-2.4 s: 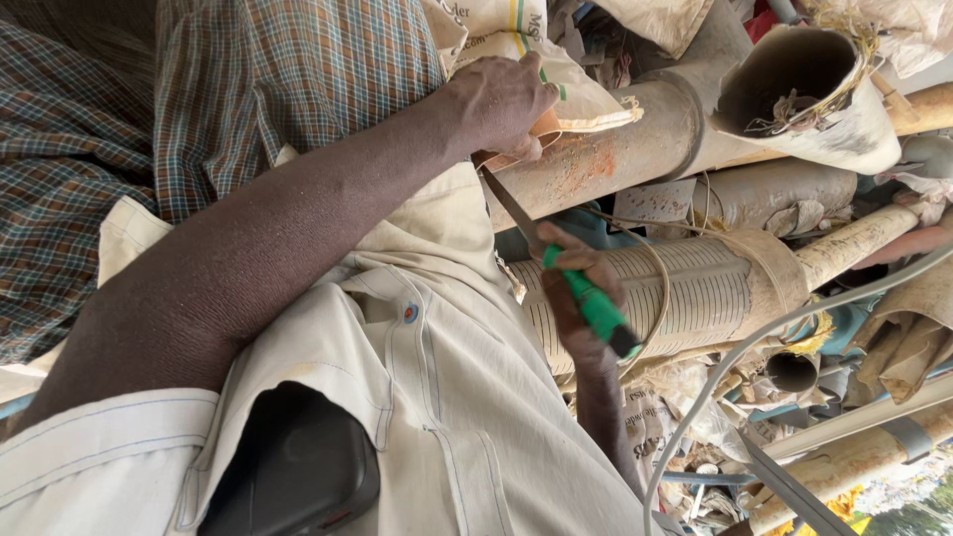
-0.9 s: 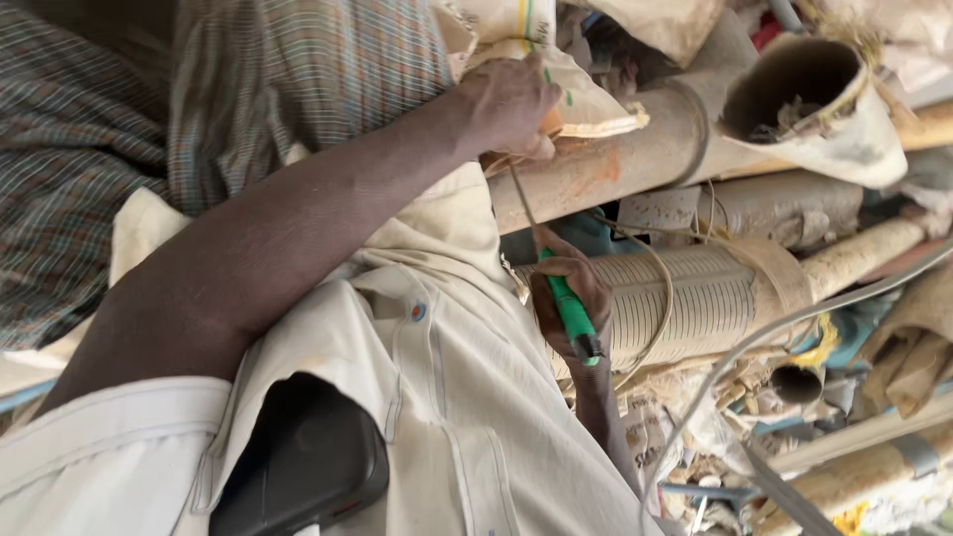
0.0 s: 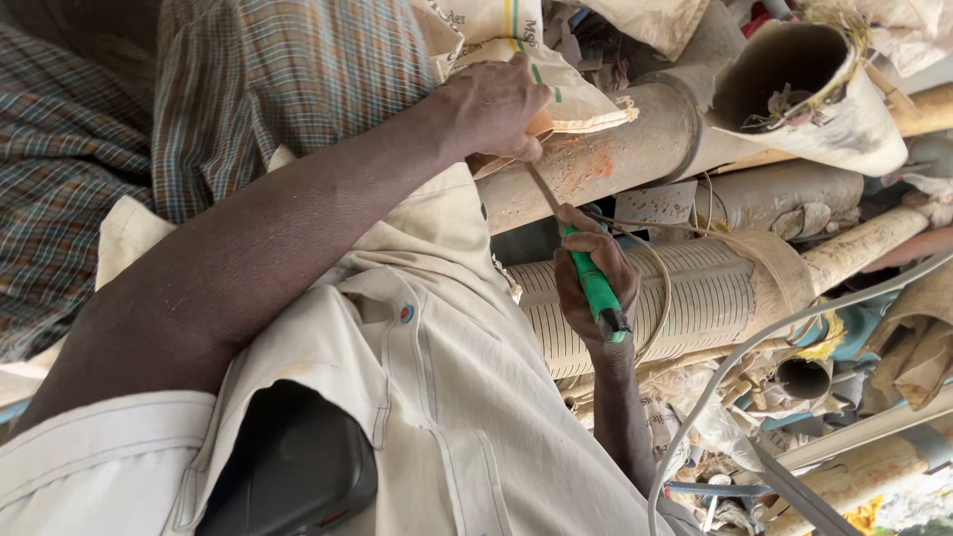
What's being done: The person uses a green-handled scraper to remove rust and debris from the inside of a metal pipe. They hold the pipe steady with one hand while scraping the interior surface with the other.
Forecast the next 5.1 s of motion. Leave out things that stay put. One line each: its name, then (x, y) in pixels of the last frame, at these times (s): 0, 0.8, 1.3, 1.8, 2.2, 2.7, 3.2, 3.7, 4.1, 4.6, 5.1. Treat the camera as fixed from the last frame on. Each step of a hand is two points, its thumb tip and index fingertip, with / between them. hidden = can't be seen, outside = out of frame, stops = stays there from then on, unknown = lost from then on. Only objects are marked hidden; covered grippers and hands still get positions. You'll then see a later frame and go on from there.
green-handled scraper: (578, 247) (566, 244) (562, 232) (576, 227) (540, 234) (532, 225) (530, 230) (537, 242) (558, 247) (560, 240) (573, 232)
left hand: (526, 162)/(520, 96) (518, 145)/(541, 66) (501, 136)/(534, 67) (482, 129)/(529, 73) (495, 140)/(522, 72) (489, 128)/(530, 67) (492, 130)/(529, 72) (515, 142)/(530, 68) (502, 136)/(527, 68) (497, 131)/(528, 73) (500, 129)/(532, 76)
right hand: (559, 252)/(567, 247) (545, 248)/(551, 239) (588, 269)/(555, 237) (561, 230)/(563, 217) (523, 238)/(529, 228) (511, 231)/(515, 226) (512, 232)/(518, 218) (520, 239)/(527, 240) (545, 254)/(545, 244) (546, 252)/(545, 243) (554, 238)/(557, 237)

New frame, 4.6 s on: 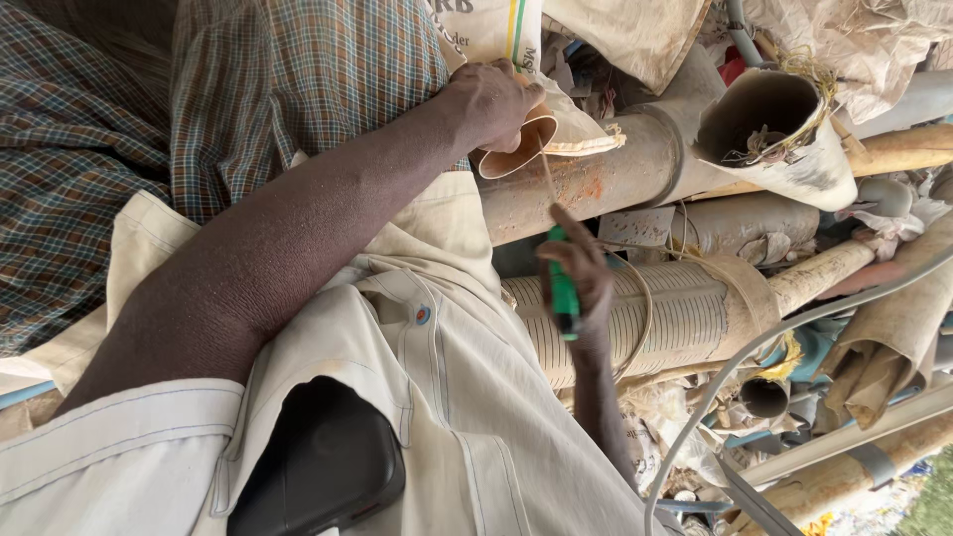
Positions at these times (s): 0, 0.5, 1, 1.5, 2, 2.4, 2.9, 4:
green-handled scraper: (557, 243) (570, 236) (577, 235) (553, 243) (535, 241) (540, 227) (592, 244) (561, 247)
left hand: (496, 135)/(527, 81) (499, 133)/(531, 83) (499, 127)/(526, 86) (501, 135)/(533, 80) (497, 126)/(535, 78) (506, 131)/(549, 88) (505, 131)/(537, 80) (511, 141)/(530, 86)
right hand: (542, 254)/(543, 245) (550, 241)/(555, 239) (552, 233)/(553, 229) (538, 250)/(544, 243) (514, 254)/(521, 242) (530, 244)/(529, 237) (564, 246)/(576, 242) (542, 257)/(547, 241)

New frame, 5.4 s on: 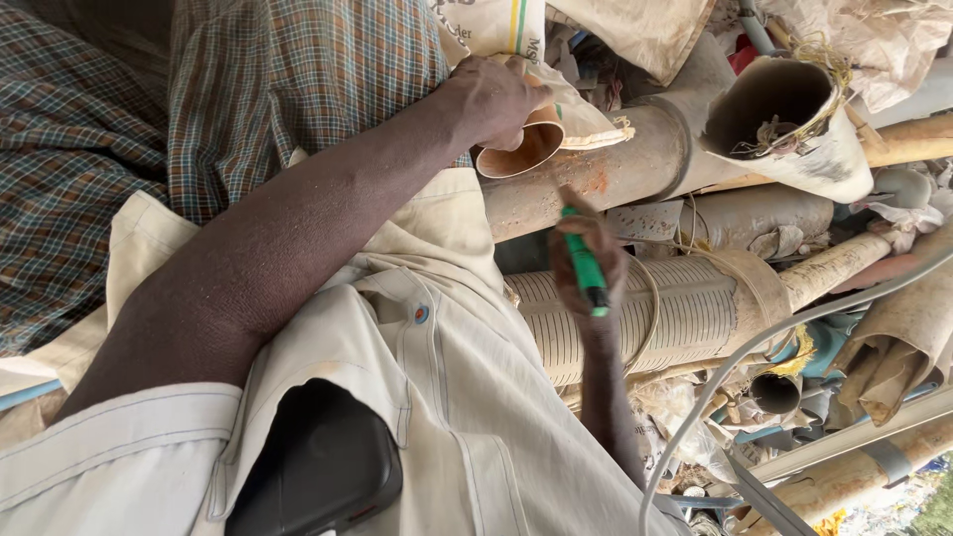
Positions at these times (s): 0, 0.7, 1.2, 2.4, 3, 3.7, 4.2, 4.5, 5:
green-handled scraper: (575, 231) (542, 240) (560, 237) (560, 221) (560, 224) (537, 212) (571, 208) (539, 207) (548, 211)
left hand: (505, 138)/(544, 85) (501, 134)/(540, 84) (499, 133)/(546, 84) (499, 127)/(542, 80) (500, 130)/(548, 82) (501, 136)/(535, 80) (500, 130)/(532, 83) stops
right hand: (560, 242)/(559, 226) (522, 236)/(528, 230) (552, 262)/(548, 233) (567, 244)/(559, 223) (548, 234)/(548, 223) (539, 222)/(528, 219) (548, 213)/(557, 206) (530, 211)/(535, 199) (530, 206)/(539, 206)

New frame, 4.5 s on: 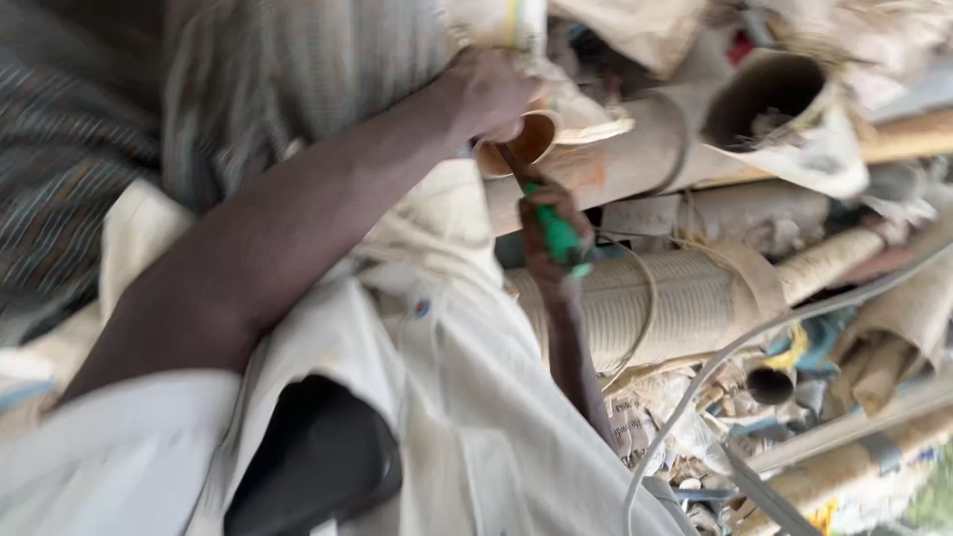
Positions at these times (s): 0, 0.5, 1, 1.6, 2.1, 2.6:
green-handled scraper: (541, 207) (549, 211) (555, 214) (545, 226) (534, 226) (591, 233)
left hand: (496, 125)/(526, 86) (497, 122)/(531, 84) (498, 129)/(523, 84) (503, 129)/(532, 80) (511, 138)/(528, 83) (502, 121)/(538, 83)
right hand: (532, 211)/(537, 199) (532, 206)/(540, 206) (548, 217)/(556, 212) (531, 237)/(535, 224) (524, 227)/(522, 218) (574, 240)/(578, 230)

